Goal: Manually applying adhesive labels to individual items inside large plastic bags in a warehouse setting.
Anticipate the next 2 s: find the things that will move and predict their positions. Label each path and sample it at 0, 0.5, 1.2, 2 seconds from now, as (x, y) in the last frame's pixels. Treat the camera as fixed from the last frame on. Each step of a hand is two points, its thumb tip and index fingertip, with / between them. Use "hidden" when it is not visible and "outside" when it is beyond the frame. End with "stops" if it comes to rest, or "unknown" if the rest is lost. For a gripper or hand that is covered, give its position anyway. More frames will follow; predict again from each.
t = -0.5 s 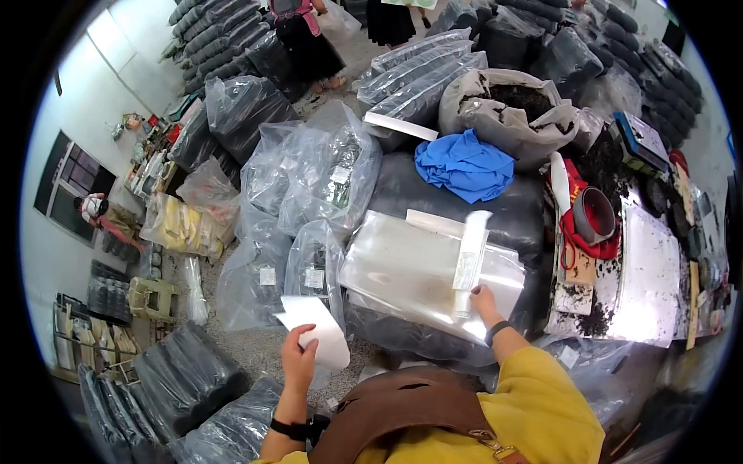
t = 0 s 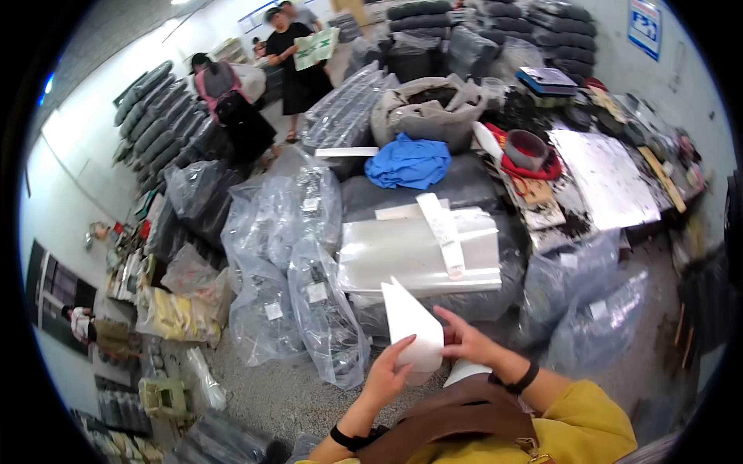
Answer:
folded white label backing paper: (412, 328) (532, 409) (691, 364) (722, 267)
left hand: (412, 364)/(410, 335) (517, 413)/(519, 404) (696, 349)/(695, 347) (718, 250)/(717, 248)
right hand: (440, 351)/(437, 307) (540, 420)/(543, 401) (690, 373)/(686, 368) (724, 270)/(721, 271)

